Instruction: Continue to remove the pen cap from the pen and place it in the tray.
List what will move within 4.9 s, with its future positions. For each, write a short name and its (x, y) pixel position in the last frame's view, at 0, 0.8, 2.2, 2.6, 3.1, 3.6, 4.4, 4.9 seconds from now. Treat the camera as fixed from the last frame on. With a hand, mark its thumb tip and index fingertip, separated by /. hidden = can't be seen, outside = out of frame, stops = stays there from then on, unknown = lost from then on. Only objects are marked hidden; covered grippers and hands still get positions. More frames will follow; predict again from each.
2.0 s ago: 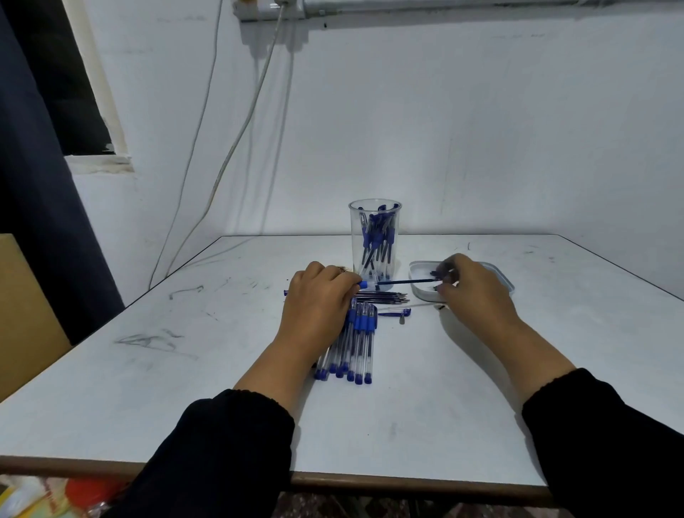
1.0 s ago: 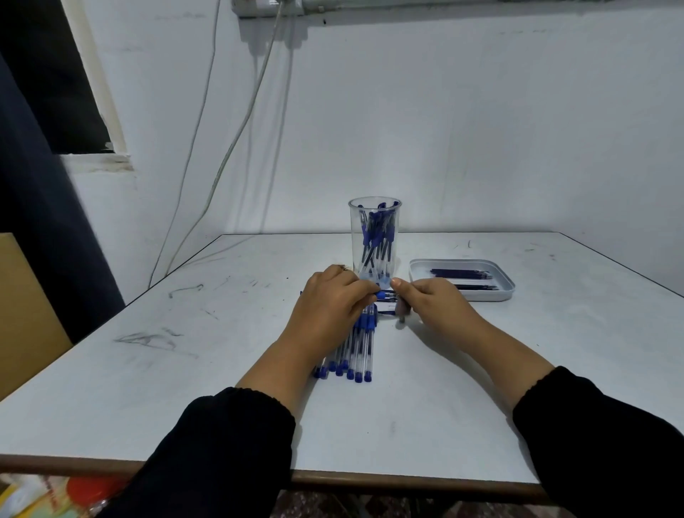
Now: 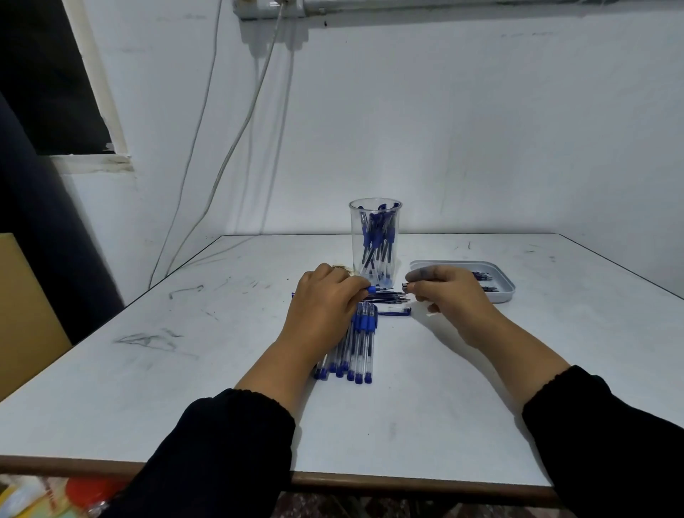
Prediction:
small metal pen tip: (406, 287) (391, 289) (394, 295) (392, 288) (379, 284) hidden hidden hidden
clear pen cap with blue clip: (394, 313) (394, 313) (394, 313) (394, 313) (395, 313) (396, 295) (396, 289) (396, 284)
left hand: (359, 291)/(363, 285) (367, 292)/(371, 284) (372, 297)/(375, 285) (368, 286)/(368, 282) (355, 286)/(358, 279) (352, 292)/(356, 284) (361, 293)/(366, 274) (359, 288)/(362, 281)
right hand: (408, 288)/(404, 281) (395, 284)/(389, 289) (397, 288)/(395, 304) (398, 278)/(391, 299) (405, 307)/(402, 305) (400, 291)/(395, 288) (397, 291)/(392, 280) (398, 289)/(394, 278)

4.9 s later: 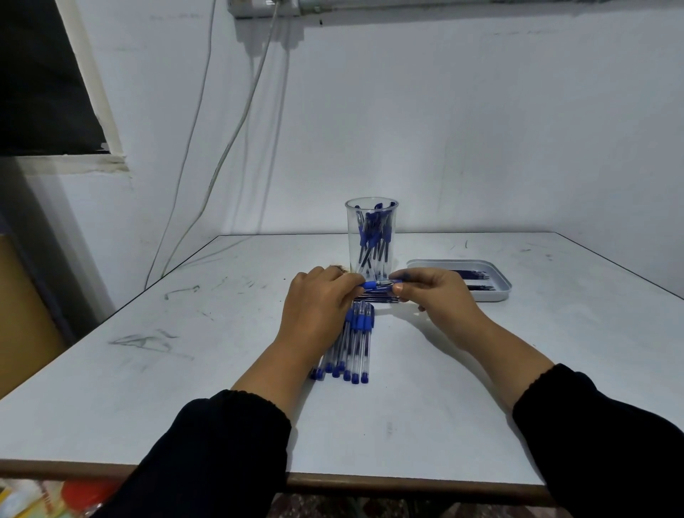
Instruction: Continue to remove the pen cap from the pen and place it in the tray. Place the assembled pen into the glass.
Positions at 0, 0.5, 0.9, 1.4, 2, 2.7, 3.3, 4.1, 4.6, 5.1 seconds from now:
clear pen with blue grip: (344, 287) (346, 288) (346, 286) (432, 181) (380, 229) (382, 239) (382, 239) hidden hidden hidden
clear pen cap with blue clip: (392, 283) (392, 283) (390, 280) (463, 172) (381, 193) (388, 205) (388, 205) hidden hidden hidden
clear pen cap with blue clip: hidden hidden hidden hidden hidden hidden (312, 306) (314, 305) (312, 303) (303, 289)
left hand: (355, 288)/(358, 281) (357, 275)/(360, 278) (358, 273)/(357, 287) (336, 246)/(332, 246) (379, 220)/(347, 200) (365, 232)/(339, 210) (296, 300)/(302, 301) (296, 306)/(297, 310) (306, 300)/(295, 314) (298, 294)/(287, 309)
right hand: (394, 289)/(390, 277) (395, 288)/(389, 275) (393, 285)/(387, 275) (471, 170)/(481, 157) (386, 185)/(373, 183) (386, 199)/(389, 189) (387, 317)/(389, 308) (386, 324)/(390, 315) (385, 323)/(385, 308) (385, 324)/(389, 315)

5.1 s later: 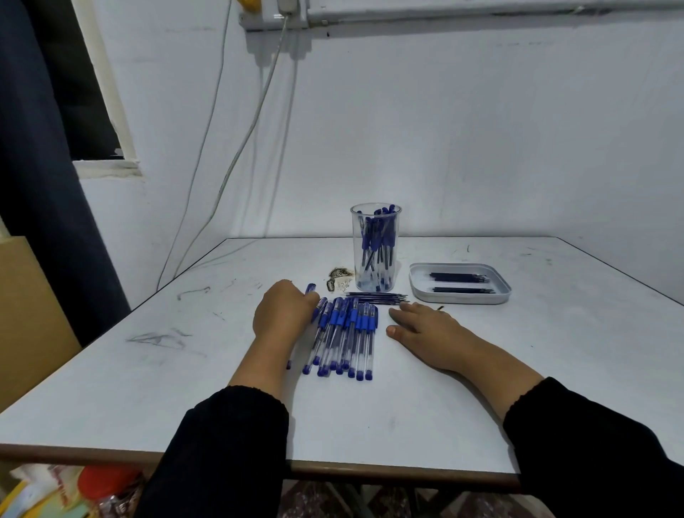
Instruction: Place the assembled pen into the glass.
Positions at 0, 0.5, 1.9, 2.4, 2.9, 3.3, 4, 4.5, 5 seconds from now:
clear pen with blue grip: (300, 324) (295, 320) (338, 302) (318, 304) (339, 296) stops
clear pen cap with blue clip: (310, 290) (300, 288) (389, 296) (398, 313) stops
left hand: (305, 296)/(294, 309) (299, 288)/(292, 299) (381, 296)/(380, 292) (347, 283)/(352, 270) (357, 297)/(367, 285) (367, 297)/(373, 290) stops
right hand: (388, 325)/(392, 316) (389, 325)/(394, 318) (390, 299)/(382, 292) (410, 306)/(407, 301) (407, 290)/(402, 289) (386, 297)/(383, 300) (389, 290)/(382, 297) (388, 306)/(385, 290) (393, 304)/(388, 293)

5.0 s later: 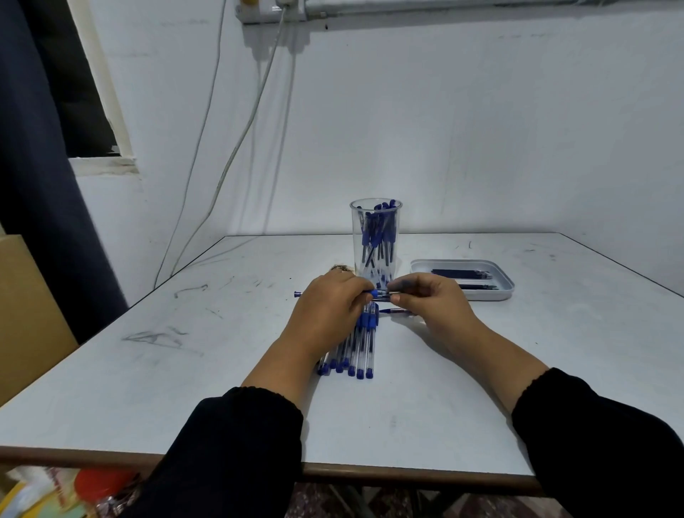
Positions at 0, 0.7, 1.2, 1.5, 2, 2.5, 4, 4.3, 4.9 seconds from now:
clear pen with blue grip: (343, 294) (332, 293) (332, 293) (334, 293) (343, 295) (322, 282) (309, 280) (320, 280) (322, 282)
small metal pen tip: (390, 294) (397, 316) stops
left hand: (367, 290)/(372, 285) (356, 283)/(360, 276) (357, 285)/(360, 279) (359, 285)/(363, 281) (361, 294)/(372, 287) (337, 286)/(350, 277) (322, 282)/(336, 268) (329, 289)/(345, 276) (332, 289)/(346, 279)
right hand: (394, 301)/(389, 290) (401, 316)/(393, 314) (399, 315)/(394, 311) (399, 302)/(393, 300) (397, 295)/(390, 294) (425, 280)/(418, 283) (413, 277)/(407, 279) (456, 276)/(444, 275) (463, 288)/(459, 295)

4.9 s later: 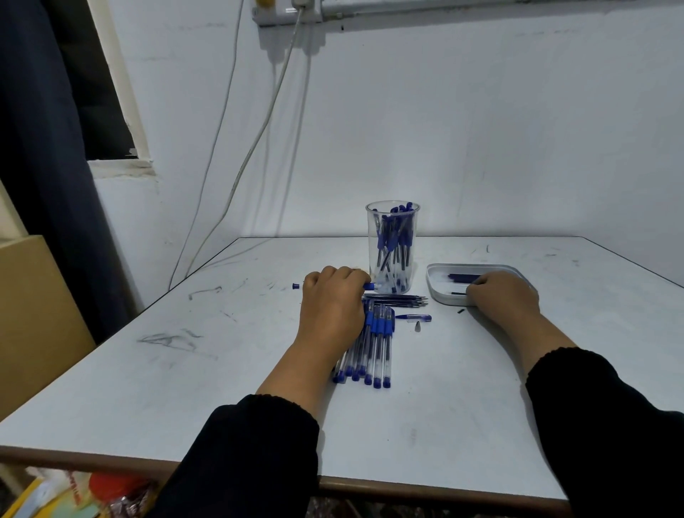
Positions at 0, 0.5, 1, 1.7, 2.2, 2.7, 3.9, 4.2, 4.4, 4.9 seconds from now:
blue ink refill: hidden hidden (471, 291) (463, 287) (443, 274) (422, 278) stops
left hand: (348, 293)/(362, 283) (349, 291)/(362, 282) (349, 291)/(364, 280) (351, 288)/(365, 275) (363, 281)/(371, 273) (368, 282)/(369, 278) (366, 280)/(367, 275) (367, 279)/(367, 275) (365, 280)/(366, 276) (364, 284)/(368, 279)
right hand: (482, 293)/(479, 302) (477, 287)/(481, 304) (476, 283)/(478, 303) (479, 288)/(470, 299) (443, 271)/(426, 263) (426, 280)/(412, 274) stops

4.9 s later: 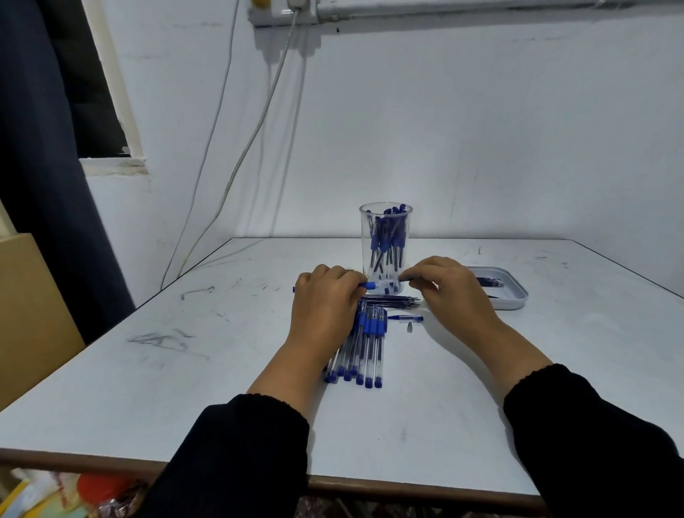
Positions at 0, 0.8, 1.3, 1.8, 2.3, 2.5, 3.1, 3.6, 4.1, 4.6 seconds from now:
clear pen with blue grip: (337, 287) (342, 289) (331, 286) (340, 289) (341, 289) (341, 289) (346, 290) (349, 289) stops
small metal pen tip: (409, 327) (409, 327) (409, 327) (409, 327) (409, 327) (407, 326) (394, 289) (397, 286) stops
blue ink refill: (413, 281) (405, 281) (402, 276) (394, 286) (387, 287) (387, 287) hidden hidden hidden hidden
left hand: (357, 285)/(360, 280) (366, 284)/(368, 276) (351, 279)/(357, 273) (363, 284)/(368, 277) (365, 283)/(368, 277) (364, 283)/(367, 277) (368, 286)/(372, 279) (370, 287)/(372, 281) stops
right hand: (415, 280)/(401, 276) (401, 282)/(387, 263) (429, 276)/(427, 280) (409, 282)/(407, 289) (399, 316)/(403, 318) (403, 324)/(402, 321) (396, 291)/(392, 288) (399, 273)/(391, 288) (399, 264)/(392, 301) (399, 262)/(394, 305)

